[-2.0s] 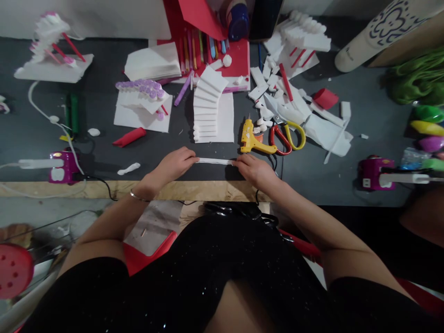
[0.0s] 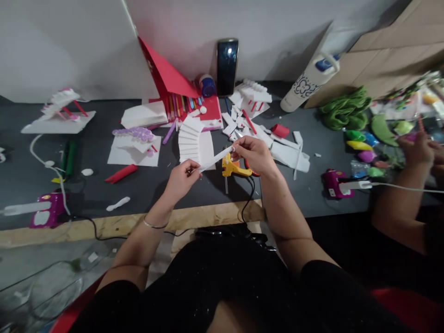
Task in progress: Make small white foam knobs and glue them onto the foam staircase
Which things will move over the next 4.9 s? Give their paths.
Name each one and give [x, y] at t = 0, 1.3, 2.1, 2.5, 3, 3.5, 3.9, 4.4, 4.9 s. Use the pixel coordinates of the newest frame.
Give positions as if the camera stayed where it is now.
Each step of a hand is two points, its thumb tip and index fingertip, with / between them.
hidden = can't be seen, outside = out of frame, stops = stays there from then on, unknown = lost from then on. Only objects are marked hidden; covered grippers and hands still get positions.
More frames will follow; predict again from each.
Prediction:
white foam clay piece: [216, 159] [234, 123] [232, 128] [229, 125] [235, 126] [244, 125] [245, 115] [242, 113] [254, 115]
left hand: [200, 172]/[201, 170] [211, 134]/[213, 133] [236, 128]/[233, 140] [234, 126]/[231, 141] [236, 133]/[231, 148] [239, 146]/[240, 142] [230, 131]/[236, 123] [219, 125]/[228, 111] [237, 135]/[237, 148]
right hand: [229, 145]/[233, 149] [260, 106]/[258, 107] [236, 127]/[232, 127] [248, 110]/[237, 108] [238, 115]/[239, 122] [263, 96]/[269, 109] [275, 89]/[280, 105] [274, 89]/[275, 104] [280, 85]/[280, 101]

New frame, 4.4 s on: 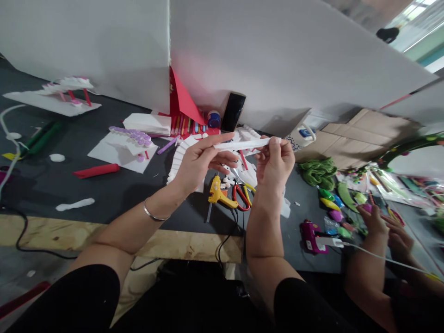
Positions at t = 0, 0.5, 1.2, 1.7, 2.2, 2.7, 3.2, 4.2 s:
white foam clay piece: [243, 145] [254, 150] [232, 155] [229, 155] [230, 155] [228, 153] stops
left hand: [222, 149]/[232, 140] [237, 162]/[233, 174] [234, 148]/[232, 165] [233, 157]/[229, 166] [235, 153]/[230, 168] [235, 155]/[233, 159] [234, 155]/[228, 160] [231, 152]/[229, 156]
right hand: [273, 134]/[271, 147] [278, 133]/[276, 146] [233, 152]/[234, 155] [232, 152]/[233, 154] [236, 150]/[236, 154] [234, 153]/[233, 156] stops

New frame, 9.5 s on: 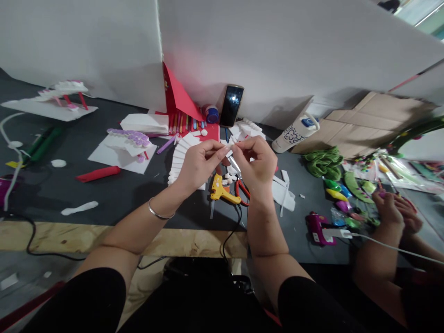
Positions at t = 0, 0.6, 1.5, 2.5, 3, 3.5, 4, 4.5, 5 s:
left hand: [232, 148]/[228, 155] [231, 145]/[227, 152] [230, 147]/[225, 158] [226, 142]/[224, 151] [226, 145]/[220, 160] [225, 148]/[221, 160] [226, 145]/[221, 156] [229, 148]/[224, 159] [225, 149]/[222, 161]
right hand: [234, 147]/[234, 153] [230, 147]/[227, 153] [233, 148]/[232, 150] [230, 149]/[223, 148] [230, 149]/[229, 151] [232, 148]/[232, 156] [230, 151]/[226, 151] [229, 149]/[230, 150] [230, 148]/[229, 157]

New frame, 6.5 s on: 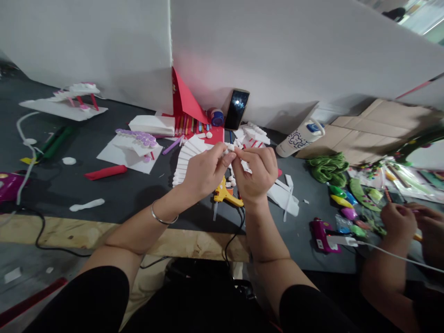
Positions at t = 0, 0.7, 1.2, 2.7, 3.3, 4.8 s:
left hand: [235, 151]/[225, 163] [232, 153]/[227, 162] [230, 153]/[224, 165] [231, 155]/[240, 147] [241, 152]/[228, 155] [238, 148]/[227, 159]
right hand: [234, 152]/[230, 157] [240, 150]/[239, 153] [236, 152]/[235, 155] [236, 153]/[231, 158] [230, 157]/[231, 155] [234, 152]/[233, 153]

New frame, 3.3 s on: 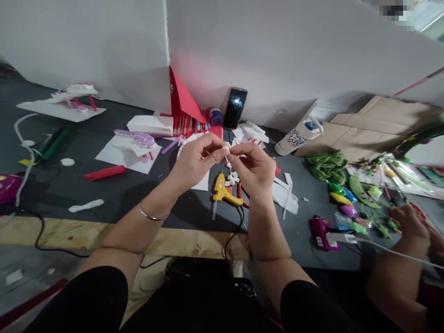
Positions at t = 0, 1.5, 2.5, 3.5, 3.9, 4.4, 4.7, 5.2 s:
left hand: [237, 151]/[225, 154] [235, 147]/[224, 158] [232, 149]/[226, 158] [235, 148]/[228, 157] [236, 150]/[226, 161] [237, 148]/[233, 157] [236, 146]/[230, 152] [220, 154]/[221, 157]
right hand: [227, 156]/[229, 153] [231, 150]/[231, 152] [233, 150]/[230, 153] [232, 150]/[231, 151] [234, 147]/[231, 154] [234, 150]/[229, 154] [227, 151]/[221, 149] [225, 155]/[223, 149]

